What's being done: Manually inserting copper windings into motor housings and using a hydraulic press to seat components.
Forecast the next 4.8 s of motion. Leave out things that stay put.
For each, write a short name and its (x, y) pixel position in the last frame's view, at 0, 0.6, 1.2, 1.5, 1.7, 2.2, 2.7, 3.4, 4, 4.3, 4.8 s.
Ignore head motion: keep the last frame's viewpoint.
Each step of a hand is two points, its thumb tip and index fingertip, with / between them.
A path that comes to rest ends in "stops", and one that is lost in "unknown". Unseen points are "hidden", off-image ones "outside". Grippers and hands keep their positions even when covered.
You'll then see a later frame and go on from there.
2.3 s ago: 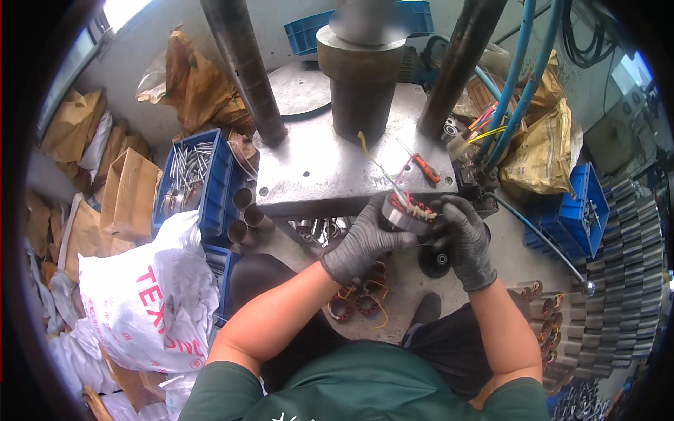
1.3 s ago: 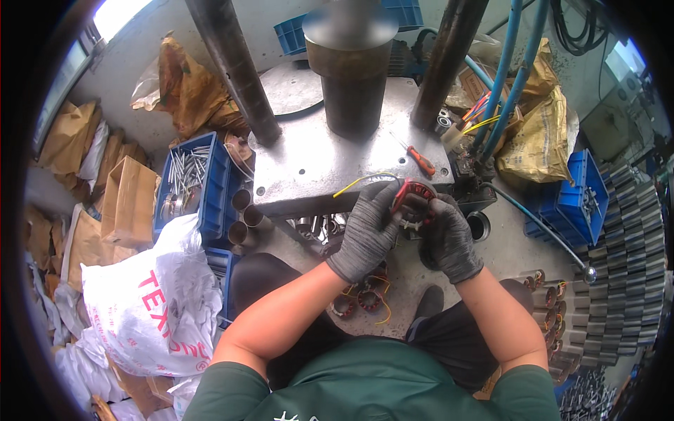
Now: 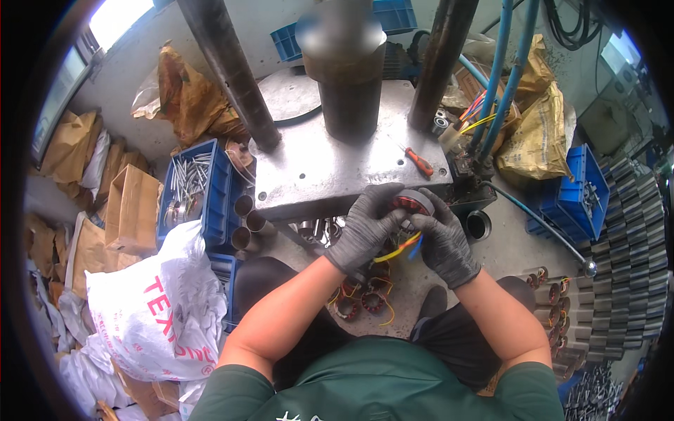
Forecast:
copper-wound stator with lead wires: (414, 204) (401, 212) (393, 217) (418, 212) (427, 189) outside outside outside outside stops
left hand: (406, 216)/(399, 190) (403, 219)/(397, 195) (388, 225)/(382, 188) (403, 248)/(412, 170) (414, 226)/(418, 146) outside outside (339, 4)/outside (237, 148)/(227, 124) (236, 283)/(231, 281) (283, 355)/(261, 331)
right hand: (416, 220)/(414, 190) (404, 229)/(410, 197) (397, 228)/(389, 193) (433, 218)/(398, 187) (442, 210)/(407, 173) (407, 221)/(385, 194) (385, 230)/(372, 204) (389, 241)/(376, 218) (485, 250)/(471, 195) (521, 255)/(508, 195) (599, 257)/(602, 236)

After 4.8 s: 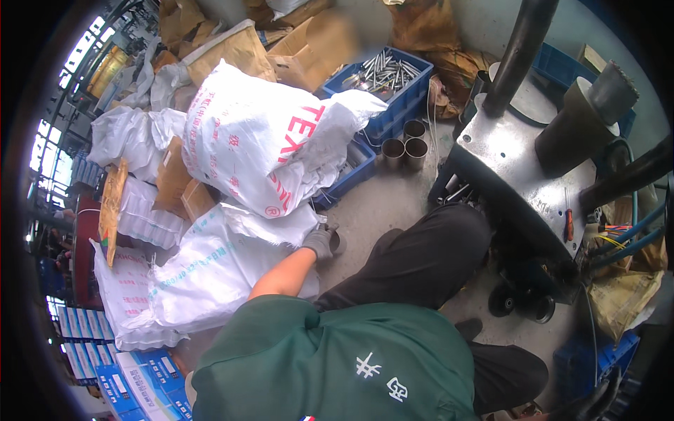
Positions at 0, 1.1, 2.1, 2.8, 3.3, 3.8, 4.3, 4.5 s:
shiny steel motor housing: (334, 242) (557, 223) (565, 201) (549, 177) (307, 40) hidden hidden hidden
shiny steel motor housing: (393, 153) (393, 153) (393, 153) (393, 153) (393, 153) (393, 153) (397, 161) (382, 181)
left hand: (333, 257)/(337, 224) (544, 197)/(545, 204) (541, 178)/(555, 202) (542, 178)/(549, 180) (277, 48)/(302, 40) (400, 113)/(401, 115) (401, 177)/(392, 168) (384, 187)/(376, 184)
right hand: (611, 384)/(620, 375) (557, 250)/(542, 235) (563, 283)/(582, 265) (587, 292)/(596, 281) (593, 284)/(597, 271) (576, 277)/(580, 264) (548, 279)/(554, 264) (536, 273)/(544, 255)

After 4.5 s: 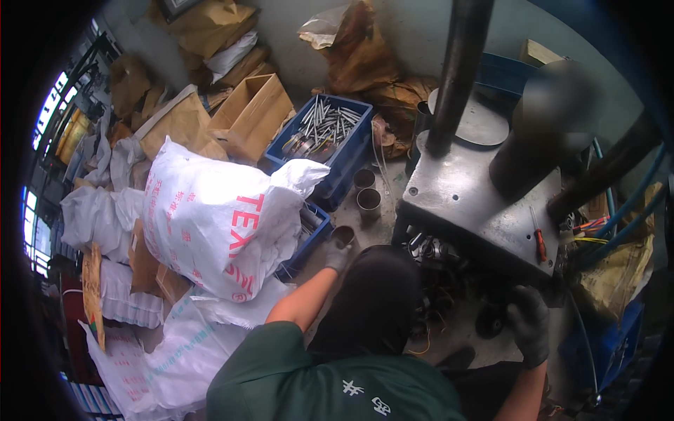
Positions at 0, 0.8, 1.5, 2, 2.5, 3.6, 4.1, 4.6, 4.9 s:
shiny steel motor housing: (343, 238) (514, 239) (504, 259) (216, 108) hidden hidden hidden hidden hidden
shiny steel motor housing: (369, 203) (369, 203) (369, 203) (369, 203) (369, 203) (369, 185) (512, 250) (508, 243) (498, 232)
left hand: (346, 243)/(338, 242) (482, 208)/(502, 205) (500, 249)/(511, 249) (199, 122)/(222, 107) (336, 163)/(335, 167) (336, 191)/(338, 187) (500, 238)/(514, 227) (502, 241)/(517, 247) (497, 227)/(514, 232)
right hand: (512, 309)/(517, 290) (524, 289)/(508, 255) (531, 278)/(499, 259) (526, 286)/(519, 270) (506, 290)/(494, 272) (502, 297)/(494, 281) (543, 283)/(511, 263) (503, 295)/(537, 275) (550, 314)/(578, 300)

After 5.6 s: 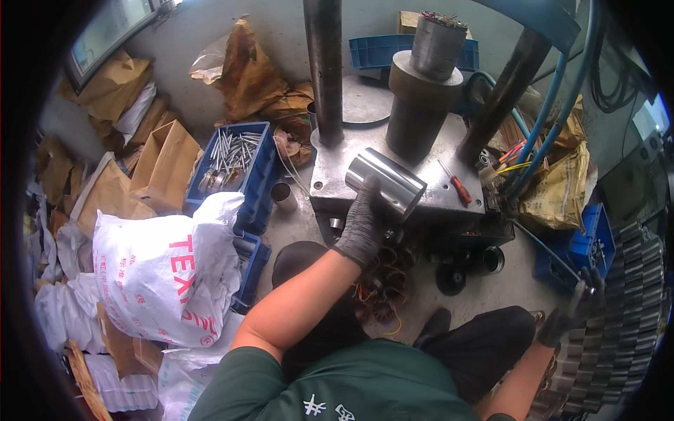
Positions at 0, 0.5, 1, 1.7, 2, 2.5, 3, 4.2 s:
shiny steel motor housing: (385, 183) (404, 186) (409, 97) (510, 17) (489, 2) outside outside (449, 0)
press lever with ball knob: (553, 253) (557, 211) (559, 212) (559, 219) (559, 222) (560, 227) (559, 230) (532, 270)
left hand: (371, 176)/(392, 181) (374, 175)/(400, 180) (365, 115)/(368, 105) (471, 36)/outside (469, 23)/outside outside (448, 2)/outside (455, 48)/(417, 21)
right hand: (582, 282)/(597, 272) (603, 184)/(615, 189) (601, 196)/(620, 202) (598, 192)/(617, 198) (598, 191)/(619, 198) (611, 200)/(611, 194) (602, 203)/(598, 198) (529, 321)/(535, 324)

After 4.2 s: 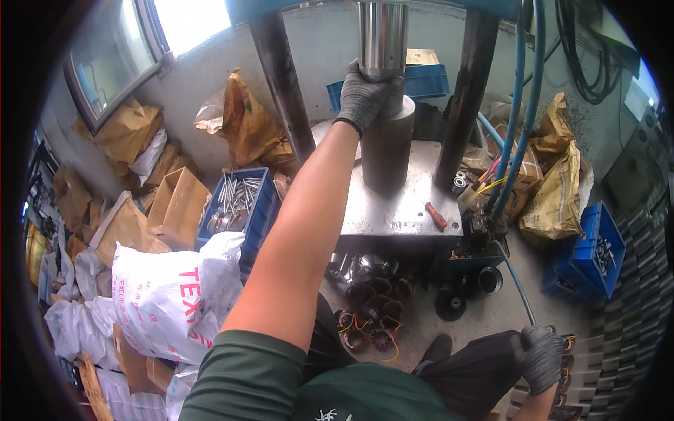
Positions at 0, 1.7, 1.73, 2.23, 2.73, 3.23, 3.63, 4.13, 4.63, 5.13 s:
shiny steel motor housing: (382, 38) (388, 54) (388, 54) (387, 53) (387, 62) (388, 67) (391, 74) stops
press lever with ball knob: (518, 286) (543, 227) (544, 228) (518, 286) (518, 287) (519, 288) (521, 284) stops
left hand: (404, 82)/(370, 62) (401, 74)/(380, 57) (401, 75)/(381, 58) (404, 76)/(378, 58) (395, 71)/(376, 63) (396, 75)/(376, 61) (398, 73)/(376, 67) (398, 74)/(377, 71) (397, 75)/(376, 73) (397, 76)/(377, 77)
right hand: (516, 339)/(524, 342) (587, 184)/(584, 173) (585, 186)/(582, 175) (522, 336)/(526, 334) (522, 336)/(526, 337) (521, 340)/(522, 329) (530, 337)/(527, 324) (533, 328)/(532, 316) stops

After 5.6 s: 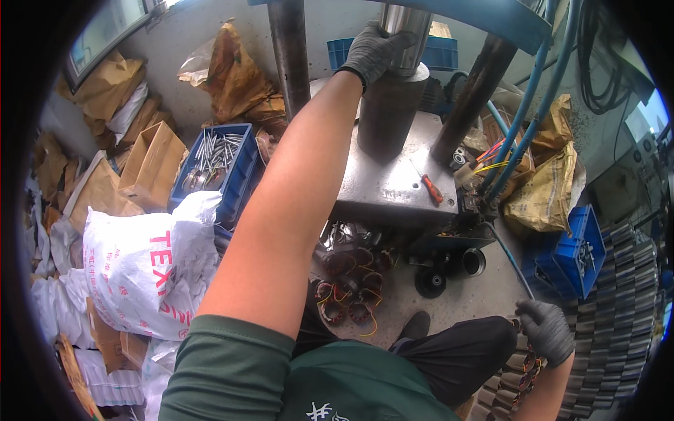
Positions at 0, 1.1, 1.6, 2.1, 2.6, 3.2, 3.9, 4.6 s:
dull steel support tube: hidden hidden hidden hidden (429, 111) (412, 47) (399, 59) (399, 59)
shiny steel motor housing: (405, 39) (396, 45) (351, 152) (353, 139) (307, 128) (340, 127) (401, 203) (402, 216)
press lever with ball knob: (517, 269) (550, 217) (506, 247) hidden hidden hidden hidden hidden
left hand: (416, 40)/(391, 38) (402, 55)/(383, 38) (340, 147)/(354, 142) (340, 135)/(350, 137) (296, 126)/(306, 123) (327, 126)/(338, 124) (400, 197)/(398, 189) (404, 210)/(399, 202)
right hand: (526, 319)/(521, 307) (583, 158)/(594, 147) (514, 276)/(524, 240) (364, 186)/(386, 140) (415, 141)/(440, 108) (410, 74)/(433, 61) (409, 233)/(430, 183) (411, 244)/(428, 200)

